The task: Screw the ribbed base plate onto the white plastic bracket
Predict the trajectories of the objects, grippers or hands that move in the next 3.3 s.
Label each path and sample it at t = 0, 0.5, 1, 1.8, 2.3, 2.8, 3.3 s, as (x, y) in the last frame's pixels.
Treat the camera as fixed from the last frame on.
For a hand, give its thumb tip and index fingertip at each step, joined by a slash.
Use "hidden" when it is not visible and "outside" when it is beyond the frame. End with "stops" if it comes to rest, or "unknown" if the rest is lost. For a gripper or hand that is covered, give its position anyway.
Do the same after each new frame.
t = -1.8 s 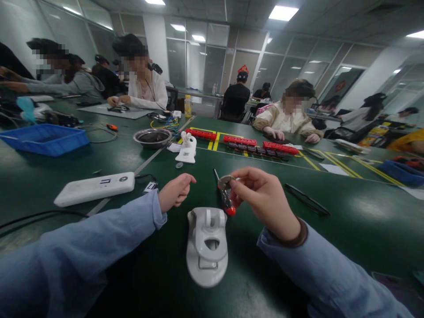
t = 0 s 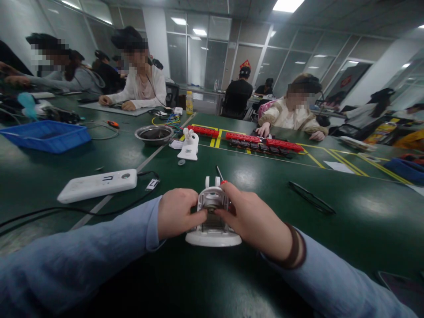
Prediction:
red and black screwdriver: (221, 178) (221, 178) (221, 178) (270, 153) hidden hidden hidden
left hand: (205, 210)/(200, 214) (206, 210)/(198, 215) (206, 191)/(196, 201) (188, 179)/(191, 173) (197, 169)/(197, 164) (205, 180)/(206, 174) (207, 182)/(203, 175)
right hand: (220, 211)/(218, 197) (223, 209)/(216, 196) (228, 187)/(228, 183) (273, 154)/(262, 139) (359, 135)/(289, 150) (317, 157)/(292, 166) (309, 159)/(286, 167)

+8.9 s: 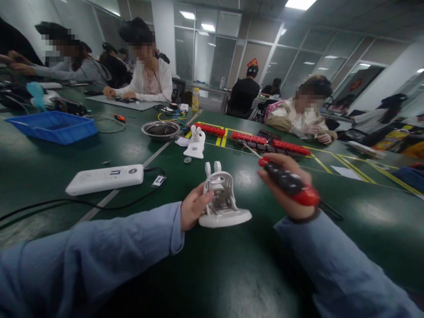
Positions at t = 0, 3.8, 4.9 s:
red and black screwdriver: (282, 178) (245, 214) (245, 214)
small white forked hinge piece: (213, 170) (242, 195) hidden
right hand: (253, 178)/(250, 163) (260, 156)/(240, 190) (239, 175)/(236, 177)

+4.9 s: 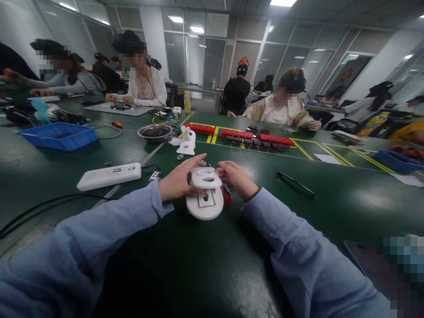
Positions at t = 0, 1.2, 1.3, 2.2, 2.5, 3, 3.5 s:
white plastic bracket with ribbed base: (205, 192) (200, 179) (208, 171) (199, 211) (195, 211) (190, 210) (194, 210)
small white forked hinge piece: hidden hidden hidden (237, 180) (237, 180) (234, 177) (214, 174)
left hand: (205, 194)/(206, 155) (197, 183)/(206, 176) (199, 183)/(207, 179) (178, 182)/(175, 187) (170, 182)/(167, 179) (176, 189)/(174, 190) (188, 203)/(196, 188)
right hand: (219, 163)/(217, 166) (213, 162)/(222, 150) (225, 154)/(233, 145) (205, 180)/(205, 180) (200, 186)/(202, 182) (229, 175)/(228, 173) (212, 168)/(213, 164)

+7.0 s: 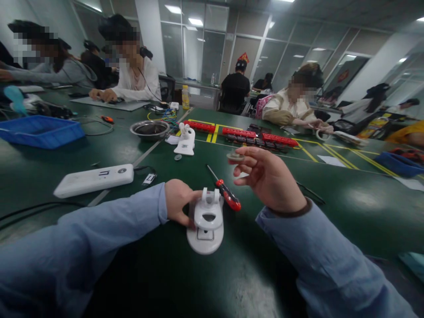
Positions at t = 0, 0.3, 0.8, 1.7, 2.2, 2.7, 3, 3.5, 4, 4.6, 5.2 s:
white plastic bracket with ribbed base: (206, 224) (204, 209) (202, 200) (204, 211) (205, 205) (204, 215) stops
round metal washer: (235, 157) (232, 173) hidden hidden hidden hidden hidden hidden hidden hidden hidden
red and black screwdriver: (225, 192) (225, 192) (225, 192) (225, 192) (225, 192) (225, 192) (222, 184) (277, 135) (270, 140) (300, 152) (294, 158)
small white forked hinge piece: (211, 197) (204, 172) (202, 170) (205, 171) (204, 174) hidden hidden hidden hidden hidden hidden
small dark screw: hidden hidden hidden hidden hidden hidden hidden hidden hidden (193, 174) (196, 183)
left hand: (195, 224)/(202, 199) (200, 193)/(194, 197) (202, 199)/(192, 203) (196, 197)/(189, 204) (197, 199)/(187, 209) (195, 186)/(180, 200) (179, 175)/(179, 169) (181, 168)/(186, 164) (179, 161)/(179, 153) (190, 176)/(202, 161) (195, 183)/(197, 151)
right hand: (245, 151)/(239, 152) (228, 178)/(229, 168) (206, 195)/(208, 190) (210, 194)/(202, 177) (212, 199)/(203, 180) (219, 178)/(220, 173) (221, 189)/(223, 179) (272, 145)/(255, 131) (266, 143)/(262, 135) (333, 136)/(294, 144) (307, 145)/(290, 151)

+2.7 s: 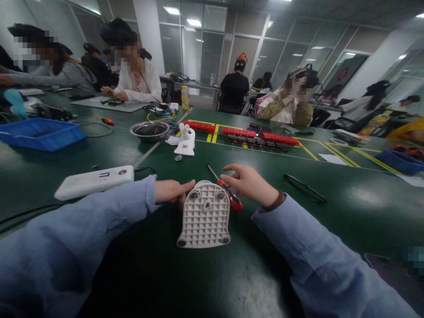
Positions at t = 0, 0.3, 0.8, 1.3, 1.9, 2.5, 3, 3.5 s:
red and black screwdriver: (228, 191) (224, 184) (279, 133) (273, 139) (305, 150) (299, 156) (292, 150) (290, 142)
small dark screw: hidden hidden hidden hidden (194, 174) (198, 183) (198, 185) (202, 178)
left hand: (196, 186)/(181, 201) (180, 176)/(180, 170) (182, 169)/(187, 165) (180, 162)/(180, 153) (192, 176)/(203, 161) (197, 183)/(198, 151) (198, 182)/(196, 148) (180, 154)/(187, 144)
right hand: (221, 178)/(221, 173) (223, 190)/(224, 179) (274, 145)/(256, 130) (268, 142)/(264, 134) (339, 133)/(297, 142) (311, 143)/(293, 149) (295, 143)/(282, 151) (301, 133)/(283, 143)

